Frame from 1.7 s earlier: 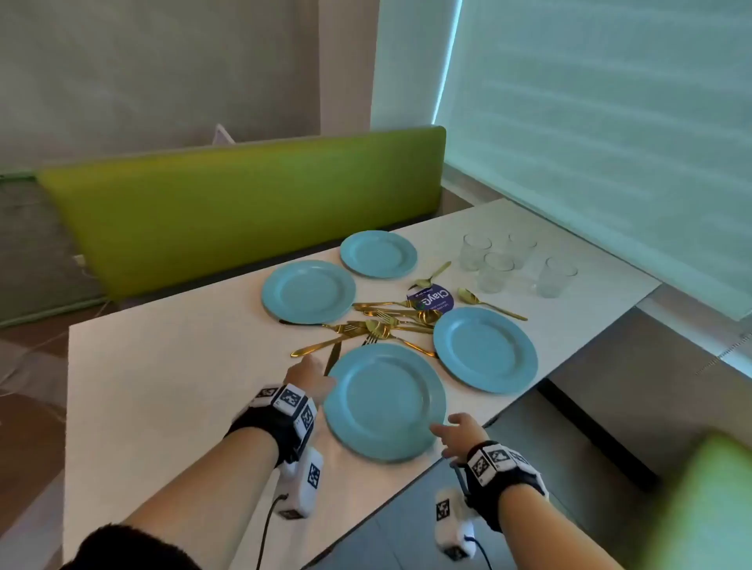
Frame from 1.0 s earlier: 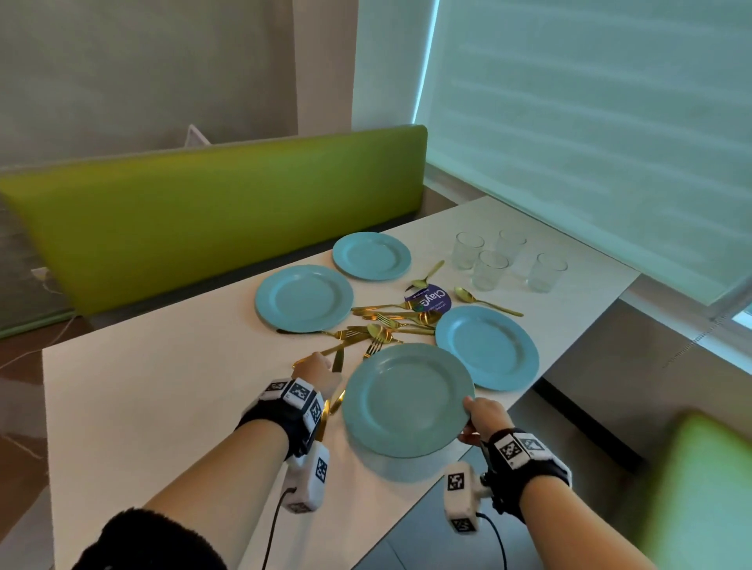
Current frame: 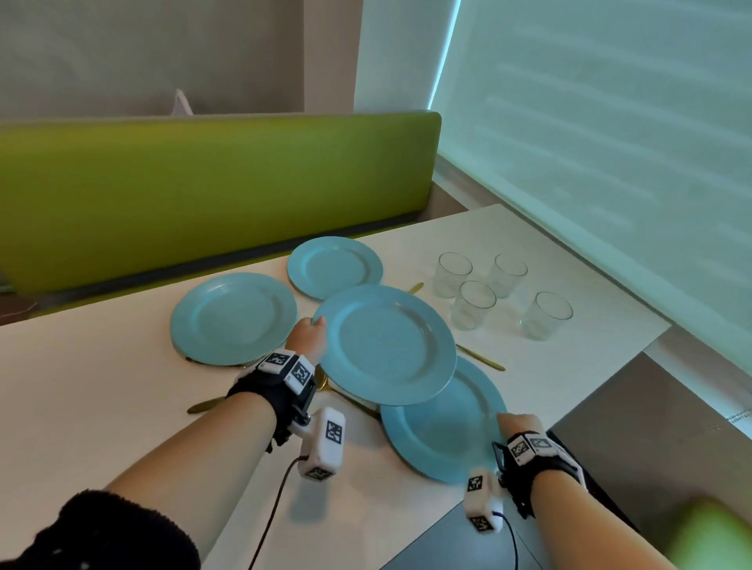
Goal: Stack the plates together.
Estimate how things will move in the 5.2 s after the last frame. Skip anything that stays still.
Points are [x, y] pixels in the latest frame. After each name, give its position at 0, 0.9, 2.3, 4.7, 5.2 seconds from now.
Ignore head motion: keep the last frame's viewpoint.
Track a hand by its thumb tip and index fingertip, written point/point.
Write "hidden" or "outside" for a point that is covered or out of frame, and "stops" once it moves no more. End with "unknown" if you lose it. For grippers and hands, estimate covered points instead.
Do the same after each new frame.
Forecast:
light blue plate: [385, 344] [392, 384] [291, 311] [231, 279] [201, 314]
light blue plate: [447, 421] [466, 434] hidden hidden hidden
left hand: [320, 318]/[320, 330] [314, 340]/[317, 346] [190, 330]/[183, 344] [141, 270]/[163, 278] [97, 299]/[125, 315]
right hand: [496, 419]/[500, 428] [519, 408]/[516, 428] [341, 280]/[344, 297] [340, 283]/[342, 286] [264, 323]/[258, 324]

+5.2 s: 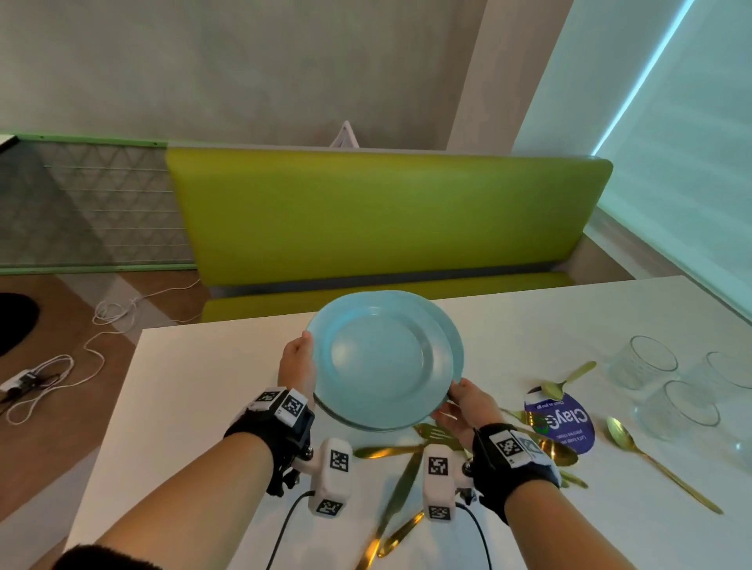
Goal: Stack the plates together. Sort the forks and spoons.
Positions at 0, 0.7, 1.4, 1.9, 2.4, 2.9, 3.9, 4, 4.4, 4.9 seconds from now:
light blue plate: [382, 358] [263, 422] [246, 421] [223, 394] [221, 387] [220, 383] [205, 385] stops
gold fork: [435, 434] [435, 434] [435, 434] [435, 434] [435, 434] [435, 434] [410, 421] [409, 420] [405, 381] [390, 413]
gold fork: [402, 534] [402, 534] [402, 534] [402, 534] [402, 534] [402, 534] [402, 534] [402, 534] [426, 506] [433, 515]
left hand: [308, 329]/[318, 343] [180, 407]/[180, 408] [148, 421]/[154, 437] [134, 409]/[143, 414] [132, 408]/[136, 415] [161, 379]/[142, 367] [398, 409]/[407, 411] [399, 406]/[405, 411] [398, 386]/[397, 384] [387, 418]/[389, 424]
right hand: [444, 384]/[438, 383] [331, 446]/[310, 448] [289, 429]/[291, 440] [275, 403]/[281, 395] [266, 389]/[268, 378] [302, 394]/[301, 387] [498, 457]/[494, 464] [496, 457]/[493, 465] [440, 483]/[451, 505] [431, 509]/[435, 530]

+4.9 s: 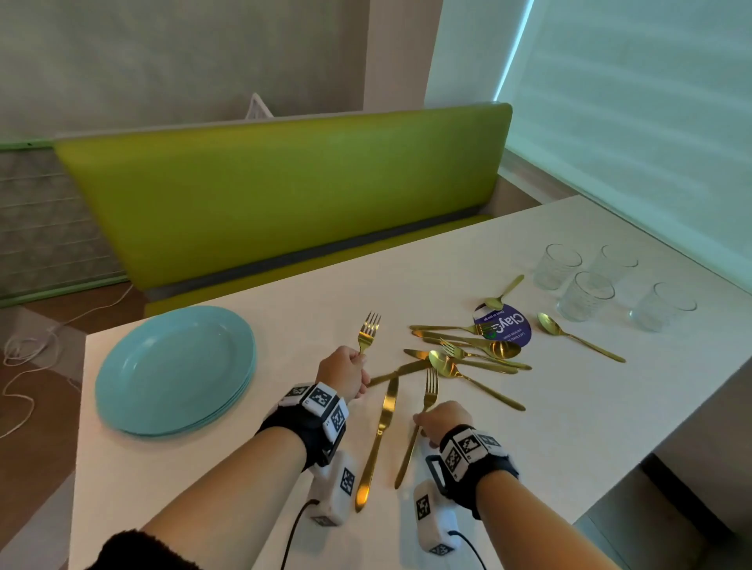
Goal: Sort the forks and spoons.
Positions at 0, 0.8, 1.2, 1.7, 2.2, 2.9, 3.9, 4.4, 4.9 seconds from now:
gold fork: [363, 347] [437, 315] [430, 301] [412, 306] [422, 305] [403, 306] [371, 312] [343, 447] [357, 465]
gold fork: [417, 428] [439, 334] hidden hidden hidden hidden hidden hidden hidden
gold fork: [482, 358] [482, 358] [482, 358] [465, 354] [443, 305] hidden hidden hidden hidden
gold fork: [455, 328] [455, 328] [455, 328] [455, 328] [455, 328] [455, 328] [401, 329] [353, 431] [377, 422]
left hand: [361, 350]/[364, 356] [425, 336]/[436, 331] [421, 313]/[431, 318] [402, 317]/[411, 320] [417, 315]/[424, 318] [392, 320]/[404, 320] [362, 324]/[372, 323] [351, 409]/[371, 406] [373, 429]/[388, 428]
right hand: [415, 415]/[421, 430] [426, 327]/[438, 333] [475, 327]/[475, 332] [478, 349]/[480, 351] [436, 306]/[442, 316] [446, 308]/[443, 311] [415, 307]/[408, 309] [359, 384]/[353, 385] [387, 407]/[372, 399]

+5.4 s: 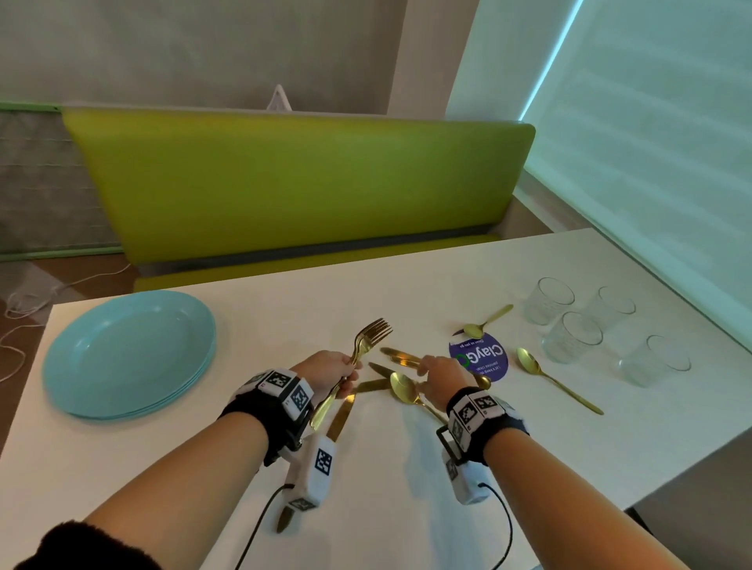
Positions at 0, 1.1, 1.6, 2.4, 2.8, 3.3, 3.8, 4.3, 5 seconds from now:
gold fork: [351, 364] [367, 356] [369, 359] [365, 332] [369, 322] [386, 356] [391, 357] [401, 319] [393, 315]
gold spoon: [421, 402] [383, 357] [378, 354] [373, 325] [377, 311] hidden hidden hidden hidden
gold spoon: [417, 364] [417, 364] [417, 364] [430, 365] [417, 340] [427, 296] [435, 296] [420, 297] [412, 294]
gold spoon: [486, 322] [486, 322] [486, 322] [486, 322] [486, 322] [486, 322] [486, 322] [489, 320] [459, 316]
left hand: [346, 370]/[359, 372] [373, 360]/[382, 363] [371, 373]/[382, 369] [366, 338]/[376, 338] [366, 334]/[376, 326] [403, 347]/[407, 350] [413, 349]/[411, 346] [408, 329]/[410, 327] [400, 325]/[404, 319]
right hand: [418, 377]/[418, 370] [381, 360]/[380, 366] [374, 367]/[374, 373] [440, 366]/[437, 366] [417, 333]/[415, 333] [395, 335]/[387, 324] [410, 332]/[406, 330] [486, 313]/[475, 307] [470, 309]/[466, 311]

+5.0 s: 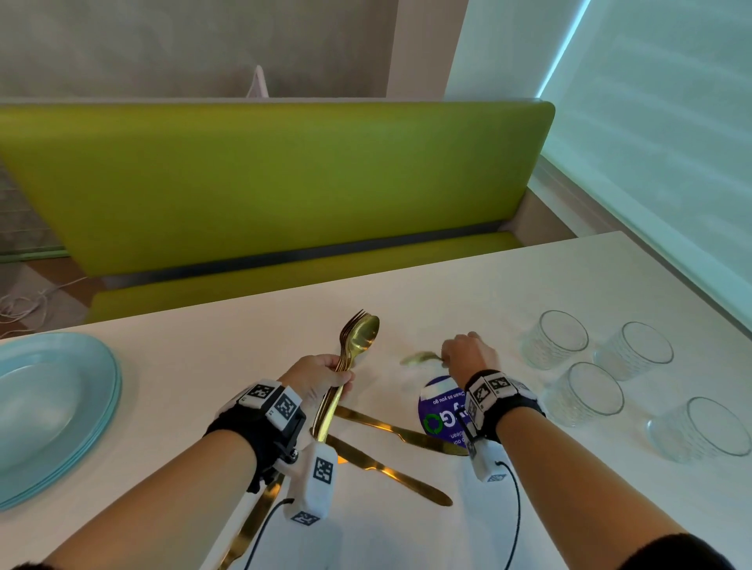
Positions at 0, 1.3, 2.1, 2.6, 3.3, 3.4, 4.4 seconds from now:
gold fork: [341, 367] [394, 385] [398, 400] [327, 453] outside outside [48, 527]
gold spoon: [437, 357] [408, 373] [412, 386] hidden hidden hidden hidden
gold spoon: [553, 456] [553, 456] [522, 431] [325, 487] outside outside outside
left hand: [349, 380]/[355, 372] [414, 400]/[414, 390] [417, 418]/[417, 409] [319, 498]/[330, 485] outside outside outside
right hand: [448, 353]/[444, 354] [467, 388]/[473, 393] [521, 437]/[526, 445] [329, 489]/[325, 493] outside outside outside

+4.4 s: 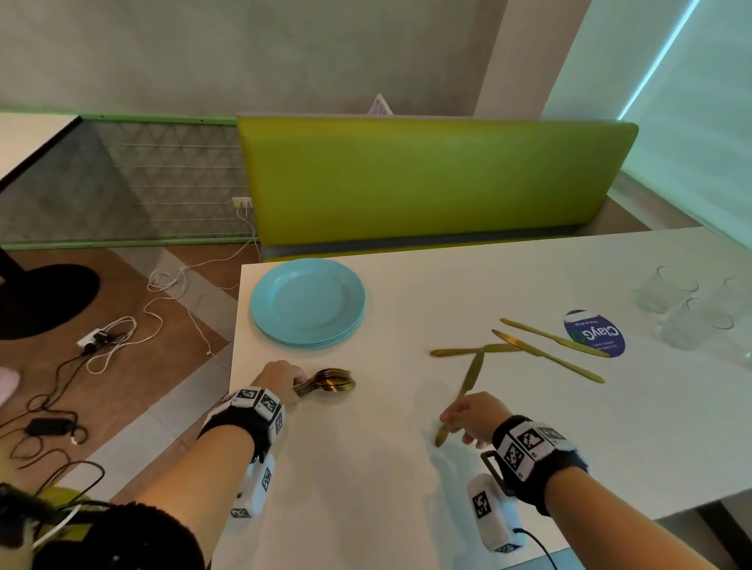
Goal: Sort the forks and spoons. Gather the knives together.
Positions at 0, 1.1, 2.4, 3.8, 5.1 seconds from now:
gold fork: [313, 383] [259, 387] stops
gold spoon: [325, 384] hidden [308, 380] stops
gold knife: [462, 395] [462, 395] [485, 378] [515, 302] [502, 293]
gold knife: [546, 355] [546, 355] [541, 361] [519, 321] [465, 309]
gold knife: [555, 338] [555, 338] [555, 338] [555, 338] [539, 336]
left hand: [294, 395]/[303, 388] [382, 343]/[376, 341] [449, 407]/[443, 400] [492, 325]/[497, 322] [471, 313]/[479, 314]
right hand: [441, 414]/[447, 424] [486, 395]/[488, 404] [551, 361]/[557, 369] [526, 314]/[530, 327] [550, 331]/[548, 335]

